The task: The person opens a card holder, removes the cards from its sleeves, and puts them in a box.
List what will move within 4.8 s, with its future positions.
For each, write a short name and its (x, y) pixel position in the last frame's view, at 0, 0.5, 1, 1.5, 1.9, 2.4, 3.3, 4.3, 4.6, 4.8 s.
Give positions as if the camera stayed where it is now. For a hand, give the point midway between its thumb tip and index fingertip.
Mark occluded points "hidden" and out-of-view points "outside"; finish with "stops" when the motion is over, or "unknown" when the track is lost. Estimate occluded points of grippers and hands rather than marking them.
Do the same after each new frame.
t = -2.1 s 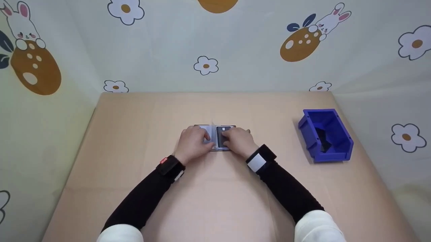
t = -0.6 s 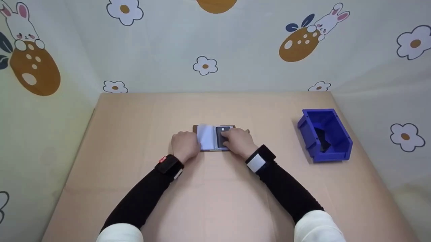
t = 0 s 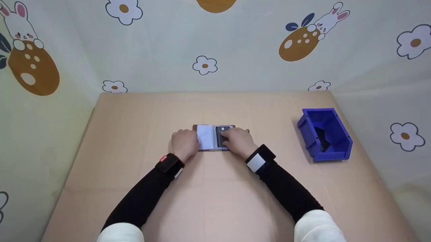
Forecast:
left hand: (193, 145) (192, 145) (192, 145) (192, 145) (193, 143) (206, 139) (211, 142) stops
right hand: (221, 143) (227, 136) (229, 138) stops

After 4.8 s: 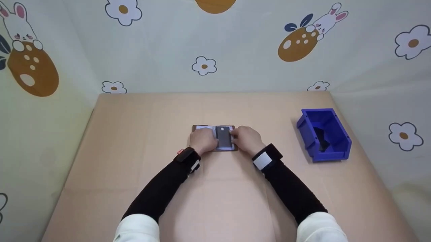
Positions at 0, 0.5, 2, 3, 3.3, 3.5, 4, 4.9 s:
black chip card: (224, 136) (223, 137) (211, 134) (212, 122) (215, 121) (216, 121) (219, 122) (227, 122)
left hand: (211, 144) (210, 143) (195, 140) (197, 131) (199, 131) (201, 131) (204, 132) (209, 133)
right hand: (229, 139) (229, 140) (229, 139) (230, 135) (229, 126) (225, 125) (224, 128) (233, 127)

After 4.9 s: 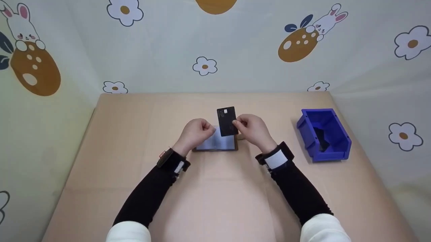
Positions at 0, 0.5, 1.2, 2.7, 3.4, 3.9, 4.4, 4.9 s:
black chip card: (228, 122) (263, 113) (316, 118) hidden hidden hidden hidden hidden
left hand: (209, 133) (197, 140) (194, 143) stops
right hand: (234, 126) (269, 118) (322, 123) (316, 121) (257, 126) (239, 133) (230, 137) (229, 140)

